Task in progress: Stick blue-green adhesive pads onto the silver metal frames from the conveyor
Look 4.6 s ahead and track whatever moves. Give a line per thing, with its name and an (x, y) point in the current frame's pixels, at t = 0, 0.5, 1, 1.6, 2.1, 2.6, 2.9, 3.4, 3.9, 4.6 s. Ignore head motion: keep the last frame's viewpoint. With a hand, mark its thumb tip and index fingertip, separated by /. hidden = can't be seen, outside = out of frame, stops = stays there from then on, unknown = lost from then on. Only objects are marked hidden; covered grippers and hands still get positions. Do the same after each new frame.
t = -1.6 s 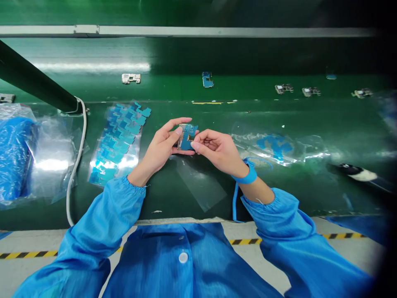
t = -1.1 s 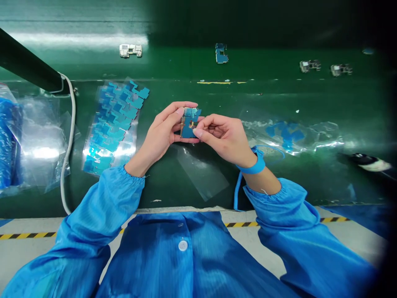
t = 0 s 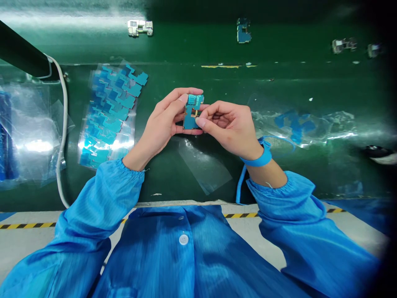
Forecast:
silver metal frame: (192, 112) (192, 112) (193, 111) (208, 106) (218, 103) hidden hidden hidden (231, 48) hidden
blue-green adhesive pad: (193, 112) (192, 112) (194, 110) (218, 102) (224, 101) hidden hidden hidden (231, 48) hidden
silver metal frame: (140, 27) (140, 27) (140, 27) (140, 27) (140, 27) (140, 27) (140, 27) (140, 27) (140, 27) (149, 0)
left hand: (190, 93)/(201, 95) (190, 94)/(202, 95) (187, 90)/(202, 95) (188, 90)/(202, 94) (198, 104)/(202, 95) (201, 106)/(195, 80) (206, 119)/(199, 76) (199, 99)/(196, 87) (193, 89)/(183, 77) (159, 79)/(148, 65)
right hand: (193, 122)/(202, 125) (193, 122)/(203, 126) (194, 122)/(202, 125) (192, 124)/(203, 124) (193, 124)/(204, 125) (214, 102)/(210, 106) (215, 102)/(211, 106) (199, 116)/(197, 121) (214, 77)/(216, 89) (167, 55)/(186, 41)

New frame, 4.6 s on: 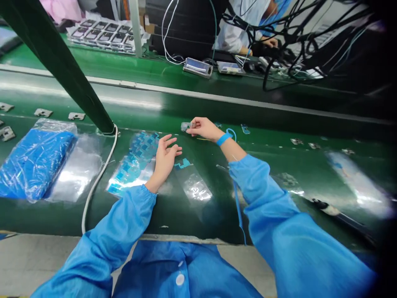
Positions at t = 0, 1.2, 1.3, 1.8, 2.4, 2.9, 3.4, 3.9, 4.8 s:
silver metal frame: (185, 127) (169, 150) (171, 146) (188, 164) (43, 150) (195, 160) (193, 160) (190, 158) (196, 160)
blue-green adhesive pad: (182, 164) (182, 164) (189, 160) (220, 142) (218, 143) (199, 158) (193, 163) (192, 163) (194, 158)
left hand: (178, 144)/(172, 136) (171, 142)/(171, 137) (180, 147)/(178, 143) (197, 175)/(198, 168) (74, 151)/(62, 145) (204, 156)/(196, 164) (195, 162)/(190, 165) (193, 157)/(188, 153) (199, 166)/(190, 160)
right hand: (182, 133)/(191, 128) (189, 167)/(186, 158) (191, 162)/(190, 158) (218, 147)/(218, 147) (215, 148)/(215, 148) (202, 162)/(196, 156) (200, 165)/(198, 164) (201, 164)/(203, 167) (201, 163)/(201, 167)

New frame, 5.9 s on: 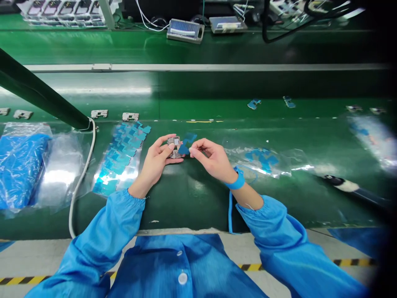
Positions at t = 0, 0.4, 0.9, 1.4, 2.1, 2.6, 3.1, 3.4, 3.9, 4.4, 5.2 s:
silver metal frame: (174, 147) (178, 151) (169, 154) (166, 146) (167, 141) (172, 143) (174, 144) (178, 148) (179, 152) stops
blue-green adhesive pad: (187, 144) (187, 145) (187, 148) (186, 148) (187, 147) (192, 142) (187, 145) (183, 149) (181, 152) stops
left hand: (177, 144)/(176, 136) (181, 146)/(180, 139) (188, 158)/(182, 157) (182, 148)/(178, 150) (179, 146)/(171, 135) (181, 145)/(176, 136) (181, 145)/(178, 135) (179, 144)/(180, 136) (174, 141)/(184, 139) stops
right hand: (189, 150)/(191, 154) (190, 150)/(192, 153) (191, 152)/(193, 154) (191, 151)/(192, 154) (191, 151)/(191, 152) (194, 147)/(194, 149) (190, 149)/(191, 153) (187, 153)/(189, 156) (184, 157)/(189, 161) stops

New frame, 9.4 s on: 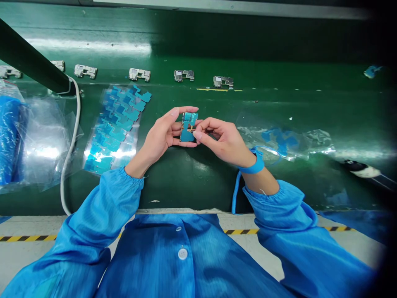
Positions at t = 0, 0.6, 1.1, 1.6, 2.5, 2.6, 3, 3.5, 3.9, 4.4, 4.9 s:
left hand: (180, 105)/(198, 109) (179, 106)/(197, 110) (179, 106)/(198, 110) (180, 106)/(198, 109) (182, 108)/(199, 111) (183, 108)/(199, 112) (192, 124)/(200, 112) (193, 123)/(198, 111) (192, 117)/(192, 104) (191, 114)/(188, 105) (197, 123)/(194, 106)
right hand: (191, 135)/(198, 138) (191, 135)/(198, 138) (191, 134)/(198, 138) (190, 135)/(198, 138) (190, 136)/(198, 139) (190, 136)/(198, 138) (190, 136)/(198, 139) (191, 136)/(198, 139) (202, 125)/(203, 129) (198, 127)/(199, 129) (191, 131)/(195, 141)

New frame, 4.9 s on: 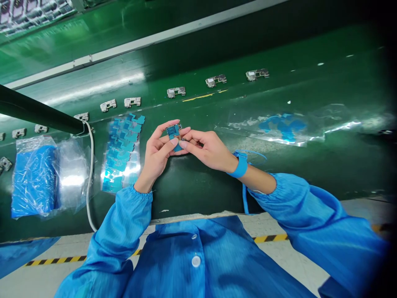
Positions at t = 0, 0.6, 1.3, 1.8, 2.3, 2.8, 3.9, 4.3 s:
silver metal frame: (175, 137) (161, 116) (162, 88) stops
blue-green adhesive pad: (175, 137) (161, 116) (162, 88) stops
silver metal frame: (176, 92) (176, 92) (185, 90) (78, 141) (83, 157) (167, 130) (169, 134) (167, 136)
clear sheet of blue-green pads: hidden hidden hidden (125, 142) (166, 150) (178, 162) (182, 163) (182, 162)
blue-green adhesive pad: hidden hidden hidden hidden (173, 178) (182, 184) (188, 189) (183, 128)
left hand: (179, 137)/(177, 122) (156, 124)/(154, 117) (157, 131)/(161, 127) (83, 138)/(84, 119) (77, 144)/(90, 132) (171, 128)/(178, 126) (172, 130)/(179, 131) (179, 137)/(175, 125)
right hand: (179, 143)/(187, 150) (162, 117)/(176, 125) (179, 99)/(185, 90) (107, 135)/(113, 134) (176, 177)/(166, 164) (186, 188)/(177, 174) (213, 196)/(196, 205) (182, 139)/(192, 136)

